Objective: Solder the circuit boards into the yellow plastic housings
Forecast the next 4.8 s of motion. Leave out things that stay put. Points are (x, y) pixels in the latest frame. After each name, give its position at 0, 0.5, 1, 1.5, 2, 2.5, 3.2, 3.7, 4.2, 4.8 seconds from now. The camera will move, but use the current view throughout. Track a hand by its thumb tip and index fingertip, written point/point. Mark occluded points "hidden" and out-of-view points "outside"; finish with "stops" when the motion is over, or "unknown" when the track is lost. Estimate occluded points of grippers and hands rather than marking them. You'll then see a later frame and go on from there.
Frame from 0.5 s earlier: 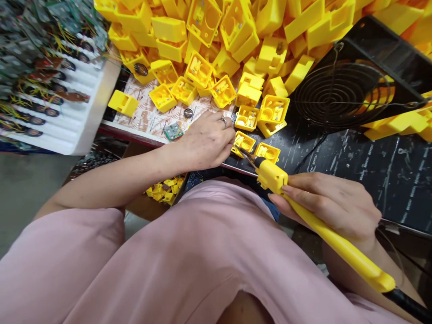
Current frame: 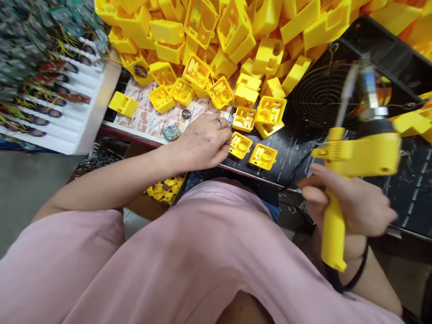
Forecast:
yellow soldering gun: (295, 172) (300, 150) (294, 150) (271, 137) (265, 134) (238, 133) (251, 131) (258, 129) (229, 128) (306, 163)
yellow plastic housing: (240, 146) (240, 146) (163, 165) hidden hidden hidden hidden hidden hidden hidden
yellow plastic housing: (263, 157) (263, 157) (254, 157) (240, 151) (240, 149) (240, 150) (239, 153) (243, 150) (243, 149) (243, 146)
yellow plastic housing: (161, 99) (161, 99) (161, 99) (212, 144) (219, 147) (227, 143) stops
yellow plastic housing: (123, 104) (123, 104) (123, 104) (123, 104) (123, 104) (160, 112) (191, 128) (211, 138) stops
left hand: (228, 141)/(223, 144) (217, 155)/(223, 120) (154, 144)/(157, 117) (193, 144)/(221, 139) (208, 147)/(219, 120) (165, 126)/(172, 96) (195, 123)/(197, 104) (113, 58)/(114, 64) (186, 130)/(194, 130) (194, 135)/(197, 138)

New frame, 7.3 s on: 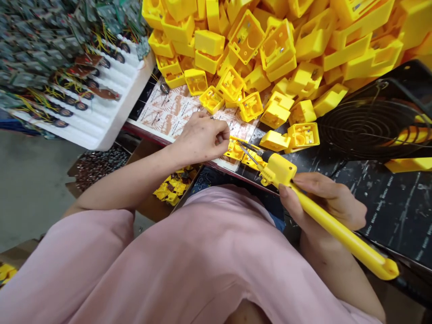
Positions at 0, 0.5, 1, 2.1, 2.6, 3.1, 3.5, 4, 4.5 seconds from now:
yellow soldering gun: (297, 191) (325, 183) (355, 175) (316, 166) (339, 174) (376, 216) (323, 208) (293, 211) (290, 212)
yellow plastic housing: (278, 166) (278, 166) (278, 166) (261, 163) (265, 163) stops
yellow plastic housing: (234, 149) (234, 149) (235, 148) (222, 144) (222, 144) (226, 150) hidden hidden hidden
left hand: (224, 141)/(224, 143) (225, 141)/(224, 143) (221, 140)/(221, 138) (151, 37)/(149, 29) (181, 65)/(179, 70) (229, 145)/(229, 146) (229, 146)/(227, 149) stops

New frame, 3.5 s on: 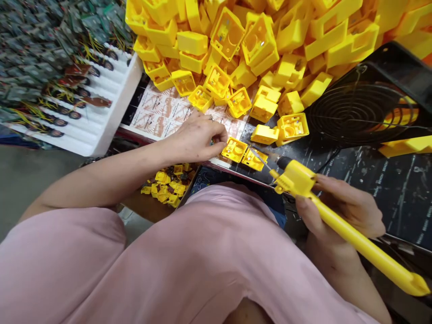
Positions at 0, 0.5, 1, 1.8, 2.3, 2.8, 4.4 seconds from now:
yellow soldering gun: (312, 196) (284, 202) (281, 203) (289, 203) (300, 200) (297, 197) (344, 167)
left hand: (220, 143)/(220, 146) (221, 146)/(218, 150) (222, 146)/(217, 148) (222, 146)/(218, 148) (223, 146)/(218, 149) (222, 147)/(218, 149) (222, 154)/(223, 130)
right hand: (289, 191)/(323, 175) (262, 190)/(278, 199) (268, 194)/(275, 201) (268, 190)/(281, 199) (287, 195)/(291, 199) (279, 186)/(292, 182) (295, 172)/(299, 161)

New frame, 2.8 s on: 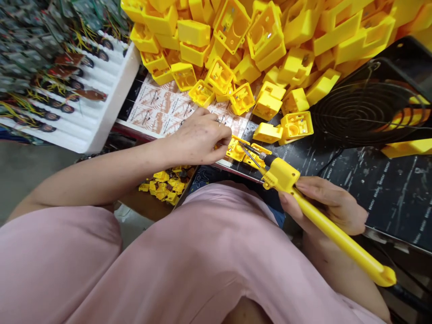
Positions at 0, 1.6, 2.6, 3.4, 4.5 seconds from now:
yellow soldering gun: (300, 198) (348, 168) (313, 156) (301, 160) (279, 149)
yellow plastic housing: (258, 156) (258, 156) (271, 158) (262, 161) (258, 158)
yellow plastic housing: (267, 133) (267, 133) (236, 138) (242, 151) (242, 151)
left hand: (223, 146)/(219, 147) (223, 153)/(225, 127) (234, 134)/(255, 138) (178, 74)/(182, 72) outside
right hand: (281, 187)/(296, 183) (298, 172)/(302, 161) (269, 168)/(286, 155) (265, 168)/(272, 155) (251, 160)/(258, 142)

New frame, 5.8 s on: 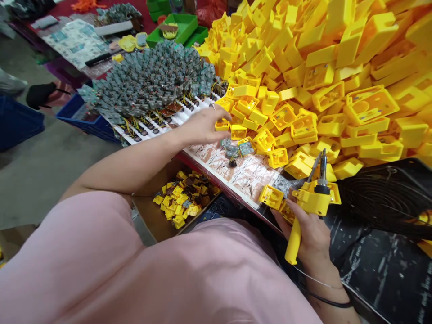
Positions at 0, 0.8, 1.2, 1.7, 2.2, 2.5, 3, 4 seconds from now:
yellow soldering gun: (308, 205) (306, 207) (308, 207) (300, 198) (352, 242) (393, 275) (378, 276) (355, 270)
small wired circuit board: hidden hidden (203, 96) (224, 136) (244, 176) (242, 177) (247, 177) hidden
left hand: (229, 133)/(228, 123) (211, 113)/(208, 111) (211, 87)/(194, 88) unknown
right hand: (279, 206)/(290, 195) (277, 208)/(284, 199) (276, 207)/(285, 196) (270, 204)/(275, 192) (312, 245)/(315, 236) (366, 268)/outside (370, 260)/(402, 255) (331, 252)/(366, 248)

